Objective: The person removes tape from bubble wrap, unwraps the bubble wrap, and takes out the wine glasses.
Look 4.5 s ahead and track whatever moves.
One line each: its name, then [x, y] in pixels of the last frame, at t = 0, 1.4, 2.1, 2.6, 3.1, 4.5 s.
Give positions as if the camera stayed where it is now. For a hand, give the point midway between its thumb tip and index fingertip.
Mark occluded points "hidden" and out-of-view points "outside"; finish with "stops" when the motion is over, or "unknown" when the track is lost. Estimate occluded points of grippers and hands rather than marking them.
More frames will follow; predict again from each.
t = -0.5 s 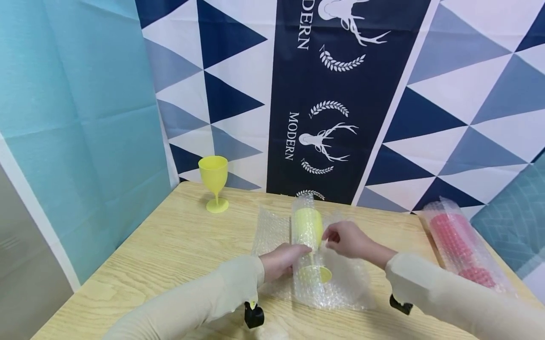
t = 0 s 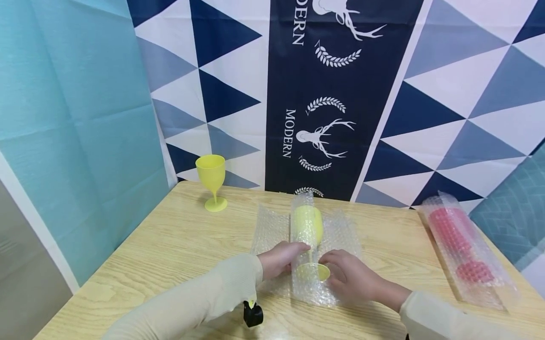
right hand: [331, 271] [354, 282] [359, 277] [362, 274] [353, 283] [347, 283]

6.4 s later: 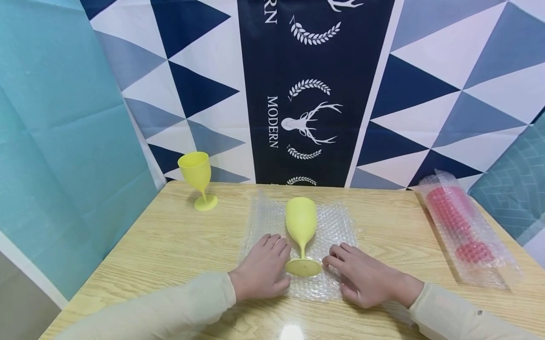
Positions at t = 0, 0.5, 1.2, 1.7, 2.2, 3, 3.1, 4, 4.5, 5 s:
left hand: [297, 264] [293, 269] [279, 268] [281, 269] [288, 276] [287, 276] [286, 275] [285, 265] [290, 257] [297, 237]
right hand: [340, 276] [340, 275] [341, 274] [343, 272] [352, 282] stops

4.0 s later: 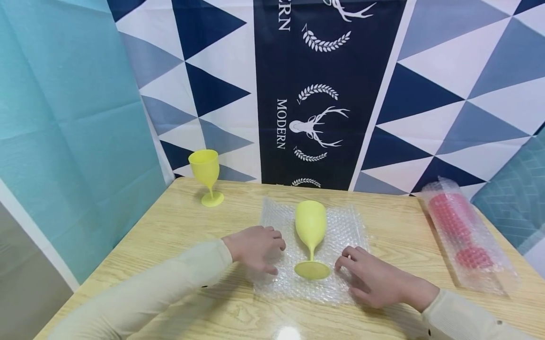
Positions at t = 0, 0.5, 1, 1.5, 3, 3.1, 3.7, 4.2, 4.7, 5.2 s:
yellow plastic wine glass: [312, 230] [312, 230] [312, 230] [312, 230] [312, 230] [312, 231] [317, 232] [319, 233] [317, 235] [316, 241]
left hand: [288, 262] [294, 253] [302, 235] [309, 212] [322, 208] [323, 209] [335, 211] [338, 208] [339, 208] [335, 213]

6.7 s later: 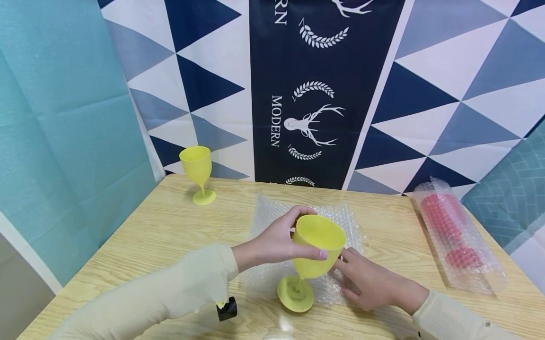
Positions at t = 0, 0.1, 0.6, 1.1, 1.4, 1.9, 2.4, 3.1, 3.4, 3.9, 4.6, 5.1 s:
yellow plastic wine glass: [313, 259] [312, 259] [311, 261] [306, 259] [298, 250] [283, 234] [274, 215] [263, 193] [254, 186] [244, 178] [234, 175] [233, 174]
left hand: [330, 232] [329, 233] [328, 240] [321, 238] [314, 230] [298, 213] [286, 194] [275, 175] [264, 167] [252, 160] [241, 157] [243, 171]

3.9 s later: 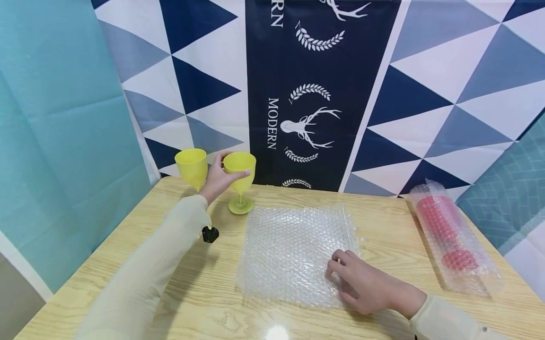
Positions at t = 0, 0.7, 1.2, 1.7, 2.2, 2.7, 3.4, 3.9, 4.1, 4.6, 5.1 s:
yellow plastic wine glass: [240, 180] [230, 178] stops
left hand: [248, 162] [238, 160] [239, 173] [237, 176] [246, 198] [273, 208] [304, 244] [312, 272] [309, 275] [295, 278] [283, 281]

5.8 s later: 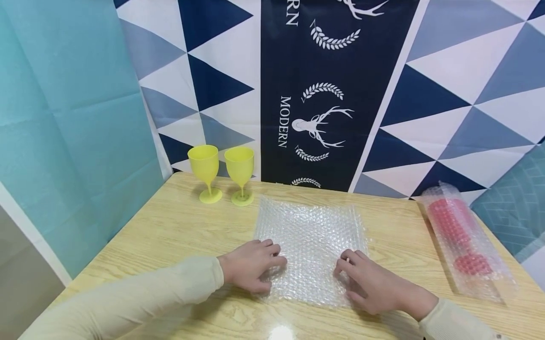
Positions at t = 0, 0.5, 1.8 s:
right hand: [349, 285] [349, 284] [371, 267]

